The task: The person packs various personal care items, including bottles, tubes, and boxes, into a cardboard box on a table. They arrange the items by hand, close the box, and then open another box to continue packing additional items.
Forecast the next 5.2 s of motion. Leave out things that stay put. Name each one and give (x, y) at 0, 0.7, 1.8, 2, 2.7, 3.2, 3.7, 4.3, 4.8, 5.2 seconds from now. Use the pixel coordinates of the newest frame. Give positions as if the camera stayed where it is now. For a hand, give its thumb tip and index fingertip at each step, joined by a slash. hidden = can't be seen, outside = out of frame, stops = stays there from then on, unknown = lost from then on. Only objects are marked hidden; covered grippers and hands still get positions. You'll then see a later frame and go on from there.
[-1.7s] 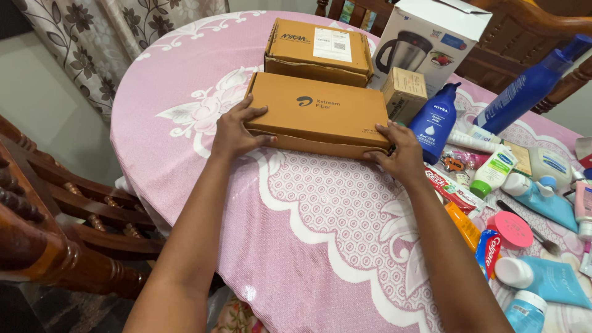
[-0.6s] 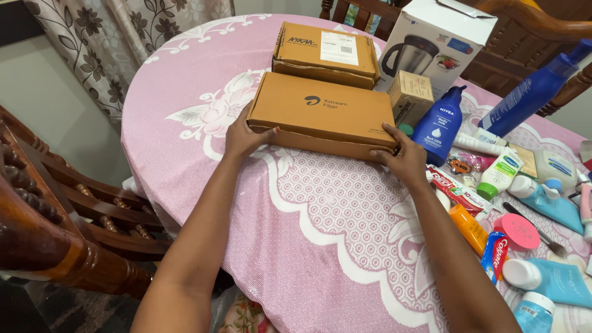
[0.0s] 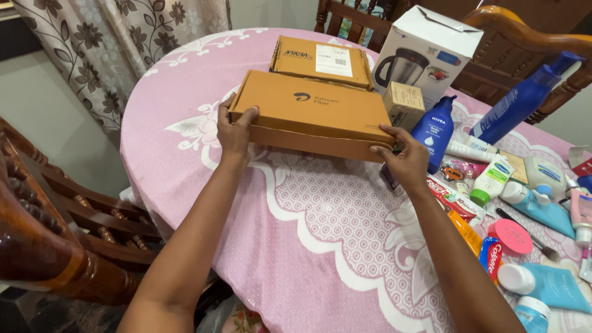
flat brown Xstream Fiber box: (314, 109) (318, 37) (318, 38) (320, 41) (307, 45) stops
left hand: (256, 108)/(237, 92) (267, 32)/(250, 21) (320, 68)/(327, 39) (328, 79)/(342, 42) (523, 177)/(555, 139) outside outside outside outside outside
right hand: (371, 146)/(383, 125) (374, 68)/(385, 48) (372, 88)/(379, 55) (392, 106)/(399, 71) (580, 219)/outside outside outside outside outside outside

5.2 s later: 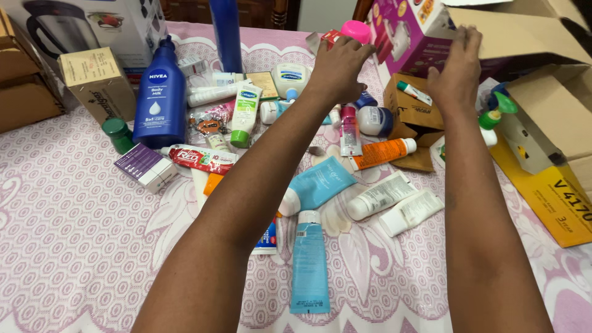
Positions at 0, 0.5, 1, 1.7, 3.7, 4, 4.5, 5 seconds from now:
open yellow and black cardboard carton: (550, 148) (550, 148) (583, 150) (557, 128) (49, 63) outside outside outside
left hand: (362, 92)/(371, 49) (387, 96)/(402, 53) (419, 107)/(432, 64) (399, 103)/(411, 61) outside outside outside outside
right hand: (430, 72)/(463, 30) (445, 74)/(451, 47) (540, 83)/(557, 75) (550, 99)/(557, 81) outside outside outside outside

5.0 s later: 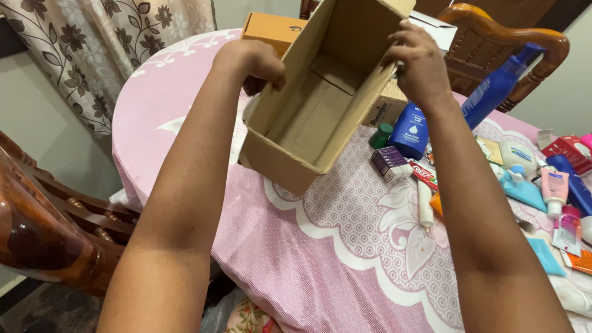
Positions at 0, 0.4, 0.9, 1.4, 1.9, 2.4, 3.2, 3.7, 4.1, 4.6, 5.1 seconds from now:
open yellow and black cardboard carton: (319, 97) (345, 109) (344, 130) (355, 131) (365, 134) stops
Cetaphil tube with green cap: (477, 173) (477, 173) (477, 173) (477, 173) (477, 173) (477, 173) (478, 172) (514, 165) (505, 177) (526, 132) (483, 106)
left hand: (278, 88)/(266, 90) (301, 87)/(291, 92) (308, 105)/(298, 122) (314, 102)/(311, 119) (448, 84)/(439, 73) (503, 179)/(508, 160) (464, 185)/(460, 169) (466, 185)/(461, 168) (523, 165)/(508, 145) (557, 120)/(530, 93) (371, 47)/(356, 44)
right hand: (401, 64)/(386, 62) (413, 69)/(398, 64) (384, 86)/(397, 70) (386, 108)/(387, 92) (499, 127)/(501, 124) (564, 209)/(568, 202) (503, 187)/(489, 172) (531, 166)/(533, 164) (526, 173)/(520, 167) (511, 162)/(544, 135) (478, 120)/(475, 113)

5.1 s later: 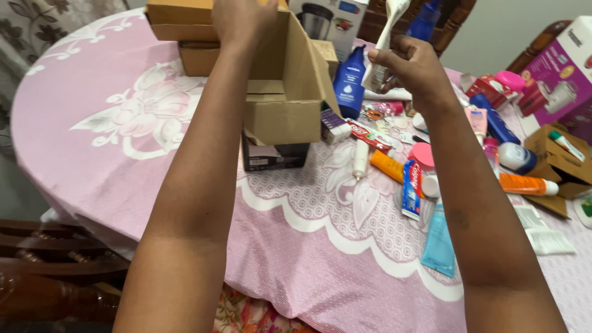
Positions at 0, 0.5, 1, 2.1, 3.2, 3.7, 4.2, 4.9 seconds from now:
open yellow and black cardboard carton: (282, 93) (271, 95) (287, 104) (265, 52) (279, 75) (290, 86) (288, 81) (288, 82)
Cetaphil tube with green cap: (384, 44) (287, 45) (313, 65) (245, 67) (247, 104) stops
Dabur Red toothpaste tube: (372, 136) (372, 136) (372, 136) (372, 136) (372, 136) (372, 136) (357, 136) (293, 43)
left hand: outside (232, 53)/(237, 40) (247, 47)/(255, 20) (223, 42)/outside (236, 48)/outside (243, 43)/outside (240, 57)/outside (244, 58)/outside
right hand: (374, 56)/(374, 51) (274, 76)/(296, 42) (296, 103)/(319, 63) (235, 88)/(250, 86) (315, 54)/(321, 32) (351, 67)/(352, 68) (358, 137)/(365, 124) (307, 30)/(302, 12)

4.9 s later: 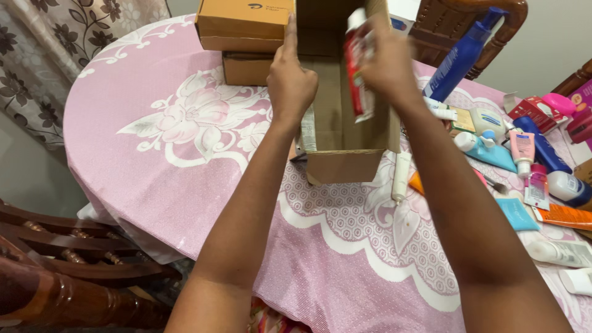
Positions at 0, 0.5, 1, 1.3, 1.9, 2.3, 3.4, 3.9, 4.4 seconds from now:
open yellow and black cardboard carton: (342, 102) (340, 89) (342, 88) (347, 100) (347, 108) (347, 108) (347, 108) (347, 108) (342, 90)
Cetaphil tube with green cap: (308, 131) (308, 131) (300, 131) (331, 56) (483, 126) (480, 173) (443, 174) stops
Dabur Red toothpaste tube: (358, 67) (326, 130) (323, 117) stops
blue and red Colgate tube: (462, 222) (462, 222) (462, 222) (462, 222) (462, 222) (462, 222) (499, 151) (448, 70) (307, 101)
left hand: (300, 75)/(287, 14) (302, 71)/(286, 10) (304, 71)/(284, 12) (309, 73)/(287, 12) (365, 75)/(363, 22) (477, 150)/(485, 123) (481, 150)/(472, 136) (413, 35)/(392, 31) (295, 65)/(298, 8)
right hand: (365, 51)/(363, 34) (315, 92)/(316, 85) (292, 91)/(293, 86) (335, 47)/(358, 17) (477, 102)/(501, 79) (471, 154)/(483, 136) (508, 127)/(519, 121) (442, 59)/(442, 47) (311, 99)/(308, 88)

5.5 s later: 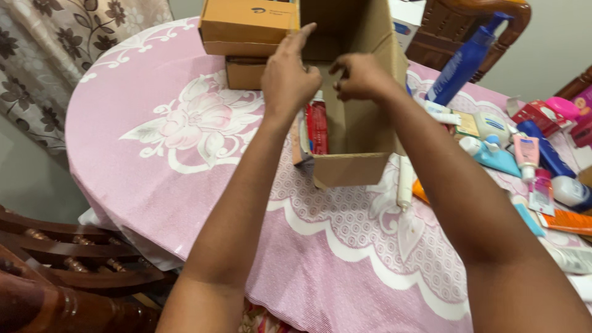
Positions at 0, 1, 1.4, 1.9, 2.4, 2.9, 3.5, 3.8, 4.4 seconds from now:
open yellow and black cardboard carton: (347, 102) (348, 104) (348, 104) (348, 104) (348, 104) (348, 104) (350, 107) (348, 100) (358, 111)
translucent pink tube with magenta cap: (440, 131) (440, 131) (434, 128) (435, 133) (529, 78) (500, 69) (336, 122) (336, 128) (342, 130)
left hand: (308, 71)/(310, 20) (438, 142)/(439, 121) (438, 145)/(427, 131) (437, 146)/(424, 127) (494, 106)/(458, 85) (487, 41)/(465, 39) (331, 64)/(323, 32) (336, 67)/(327, 33) (346, 70)/(335, 38)
right hand: (338, 88)/(333, 74) (458, 145)/(458, 139) (452, 136)/(447, 124) (443, 149)/(448, 132) (540, 95)/(552, 74) (532, 24)/(519, 25) (333, 65)/(339, 66) (312, 92)/(312, 84) (392, 64)/(389, 55)

